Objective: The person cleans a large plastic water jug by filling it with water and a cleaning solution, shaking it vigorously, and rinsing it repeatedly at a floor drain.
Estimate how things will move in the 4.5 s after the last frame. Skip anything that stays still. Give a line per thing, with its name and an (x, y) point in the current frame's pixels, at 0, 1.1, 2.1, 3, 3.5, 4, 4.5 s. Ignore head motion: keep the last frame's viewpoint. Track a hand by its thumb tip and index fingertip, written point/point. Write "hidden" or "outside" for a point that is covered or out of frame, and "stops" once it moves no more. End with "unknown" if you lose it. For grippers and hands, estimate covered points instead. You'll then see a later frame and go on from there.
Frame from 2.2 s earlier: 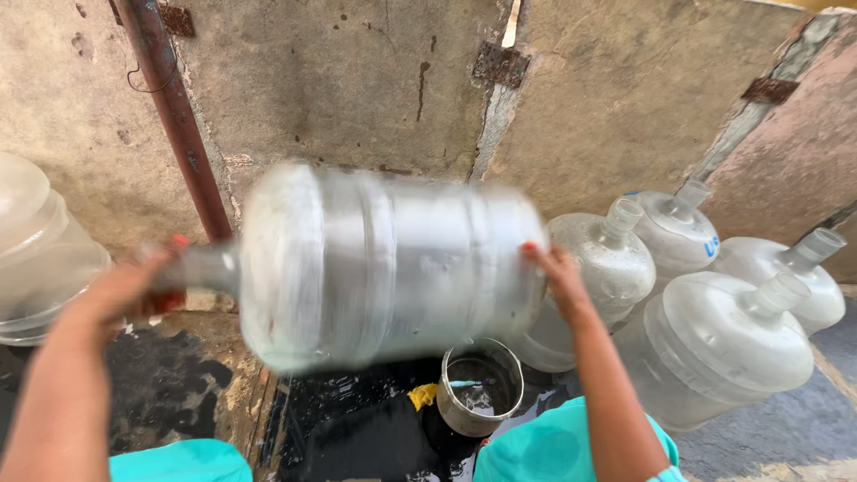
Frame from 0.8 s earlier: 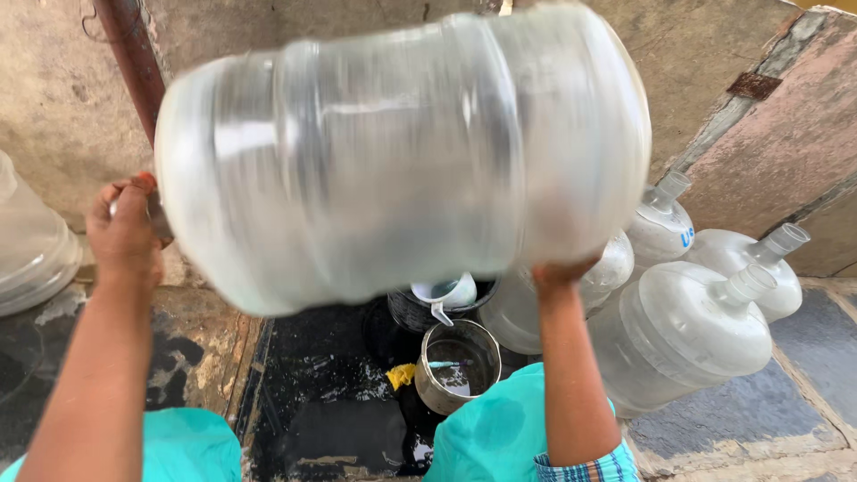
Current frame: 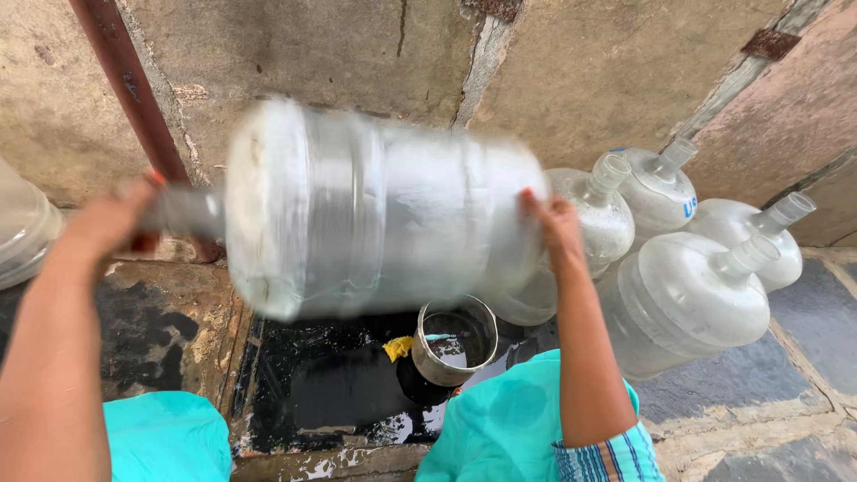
large clear plastic water jug: (375, 214) (372, 218) (374, 216) (388, 257) (439, 148) (355, 222) (372, 84)
left hand: (150, 183)/(144, 208) (134, 183)/(154, 206) (146, 184)/(149, 204) (191, 234)/(196, 267) (124, 145)/(154, 151) (93, 140)/(122, 197) (28, 125)/(49, 122)
right hand: (528, 191)/(540, 203) (522, 193)/(527, 202) (525, 184)/(535, 199) (532, 192)/(544, 222) (620, 180)/(593, 156) (526, 195)/(518, 210) (628, 192)/(582, 162)

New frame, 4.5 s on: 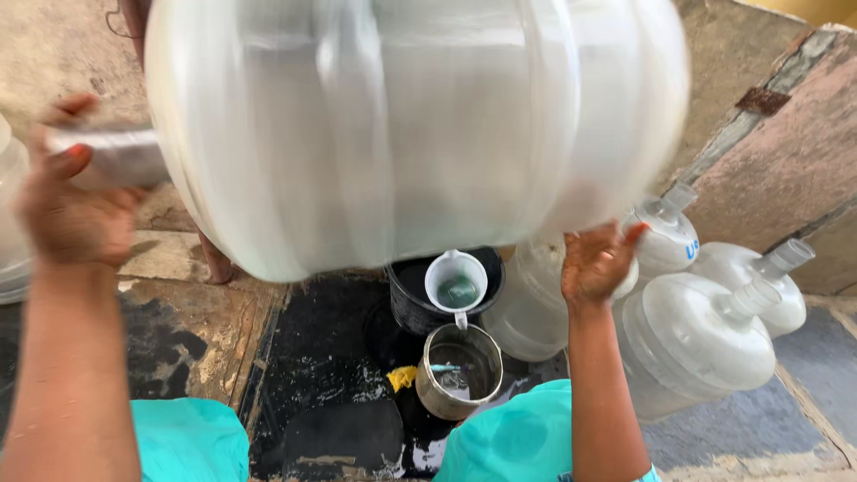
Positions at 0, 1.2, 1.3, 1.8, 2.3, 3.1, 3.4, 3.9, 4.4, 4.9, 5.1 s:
large clear plastic water jug: (408, 120) (311, 320) (325, 309) (442, 119) (326, 314) (350, 251) (347, 272) (407, 166) (376, 242) (373, 180) (362, 305)
left hand: (102, 144)/(120, 142) (403, 253)/(381, 197) (375, 215)/(354, 156) (143, 158)/(166, 99) (251, 229)/(203, 240) (257, 188)/(215, 194) (249, 208)/(217, 209) (272, 202)/(252, 127) (259, 201)/(236, 205) (255, 173)/(229, 140) (284, 231)/(237, 245)
right hand: (646, 230)/(601, 199) (341, 270)/(367, 208) (336, 239)/(361, 187) (622, 159)/(616, 157) (490, 315)/(485, 352) (540, 245)/(525, 267) (544, 250)/(535, 262) (613, 225)/(586, 218) (558, 263)/(560, 244) (575, 228)/(547, 246) (524, 280)/(534, 329)

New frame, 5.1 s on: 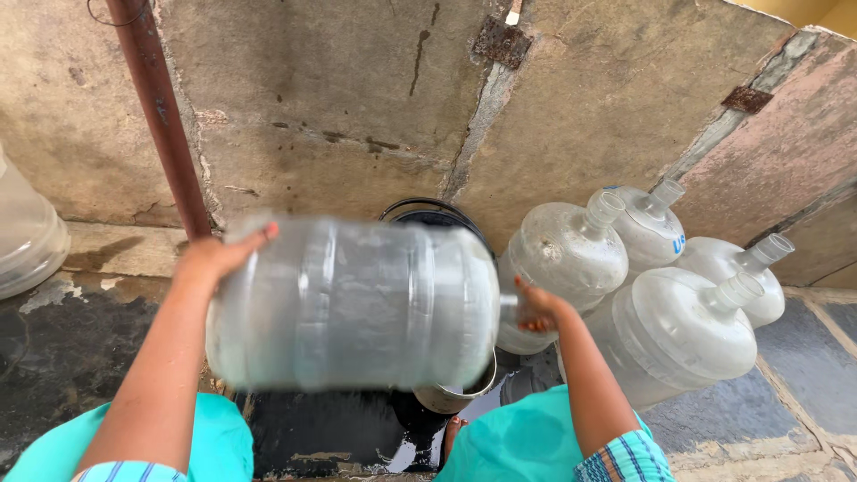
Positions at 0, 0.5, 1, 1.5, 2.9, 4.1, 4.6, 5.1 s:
large clear plastic water jug: (355, 305) (411, 143) (367, 251) (391, 140) (377, 211) (366, 317) (394, 169) (380, 310)
left hand: (274, 233)/(225, 248) (230, 191)/(205, 122) (265, 208)/(220, 222) (110, 143)/(168, 136) (270, 198)/(230, 198) (282, 237)/(238, 257) (263, 206)/(242, 148) (285, 246)/(235, 265)
right hand: (515, 276)/(526, 324) (635, 214)/(604, 195) (550, 242)/(533, 277) (659, 211)/(628, 199) (580, 232)/(567, 243) (537, 264)/(539, 310) (630, 217)/(607, 217) (547, 262)/(544, 298)

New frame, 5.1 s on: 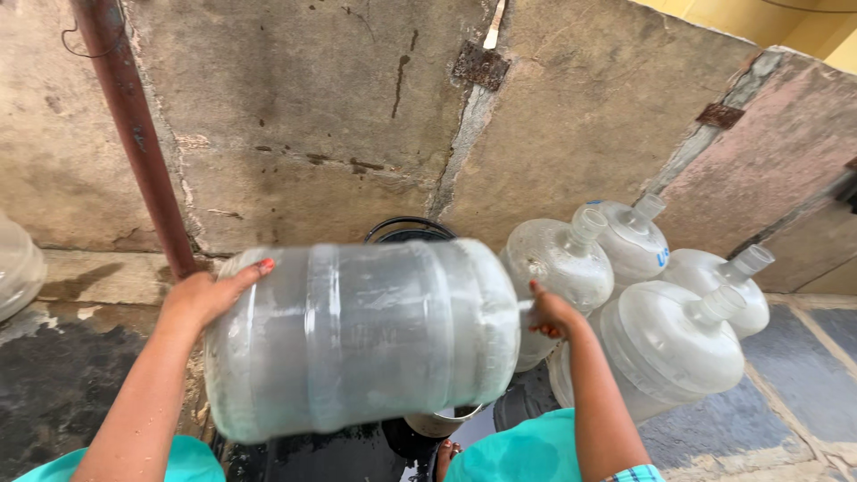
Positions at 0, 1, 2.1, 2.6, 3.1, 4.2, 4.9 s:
large clear plastic water jug: (364, 335) (360, 334) (341, 320) (331, 342) (366, 185) (388, 189) (371, 193)
left hand: (265, 273)/(214, 293) (264, 274)/(223, 308) (241, 259)/(188, 270) (243, 264)/(195, 290) (194, 295)/(147, 182) (221, 283)/(170, 167) (162, 202)/(186, 201)
right hand: (532, 280)/(531, 316) (529, 282)/(526, 302) (520, 275)/(522, 294) (502, 295)/(505, 335) (592, 236)/(572, 221) (625, 229)/(591, 217) (601, 233)/(580, 225)

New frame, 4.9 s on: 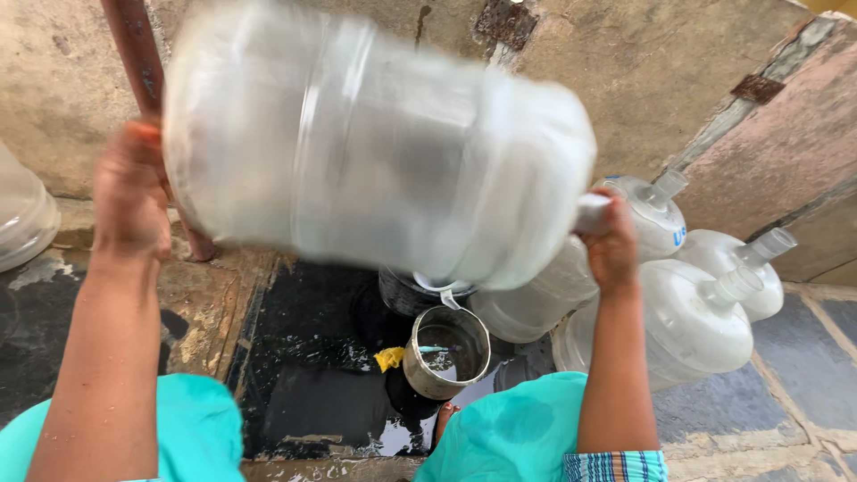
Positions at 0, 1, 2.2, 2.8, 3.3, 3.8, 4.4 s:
large clear plastic water jug: (382, 150) (366, 139) (393, 135) (364, 281) (396, 159) (378, 300) (391, 154)
left hand: (163, 145)/(190, 149) (140, 134)/(155, 155) (169, 172)/(160, 133) (259, 224)/(205, 252) (203, 216)/(161, 131) (278, 235)/(235, 255) (220, 183)/(178, 105)
right hand: (620, 204)/(598, 196) (619, 206)/(594, 198) (649, 198)/(625, 179) (537, 220)/(526, 258) (661, 190)/(638, 172) (539, 235)/(534, 266) (626, 200)/(609, 189)

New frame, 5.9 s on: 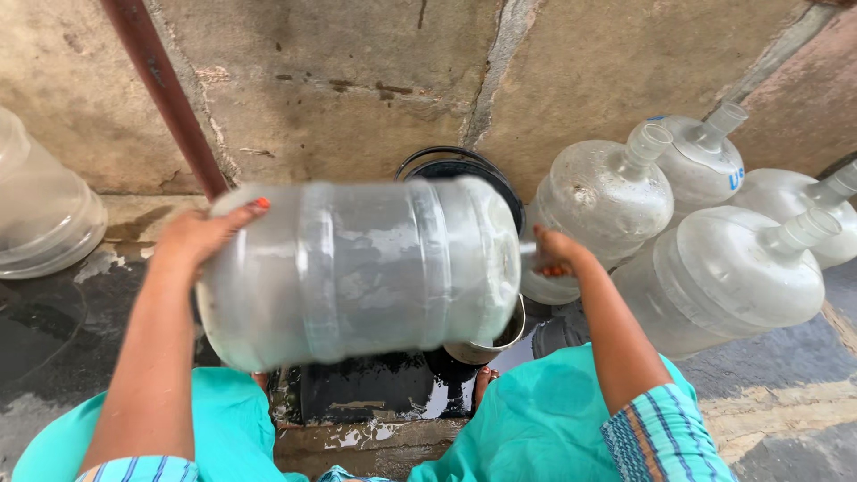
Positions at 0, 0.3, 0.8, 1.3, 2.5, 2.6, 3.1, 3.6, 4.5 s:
large clear plastic water jug: (362, 270) (359, 111) (371, 214) (384, 100) (398, 138) (383, 161) (340, 140) (351, 152) (392, 125)
left hand: (263, 209)/(224, 225) (126, 172)/(104, 77) (255, 177)/(219, 179) (146, 166)/(151, 89) (250, 206)/(184, 104) (238, 188)/(200, 139) (166, 197)/(143, 119) (187, 160)/(158, 116) (238, 182)/(187, 106)
right hand: (532, 227)/(538, 264) (660, 147)/(627, 136) (570, 192)/(555, 226) (670, 160)/(646, 146) (645, 164)/(616, 146) (615, 173)/(591, 173) (606, 155)/(580, 163) (605, 152)/(586, 169) (666, 168)/(631, 160)

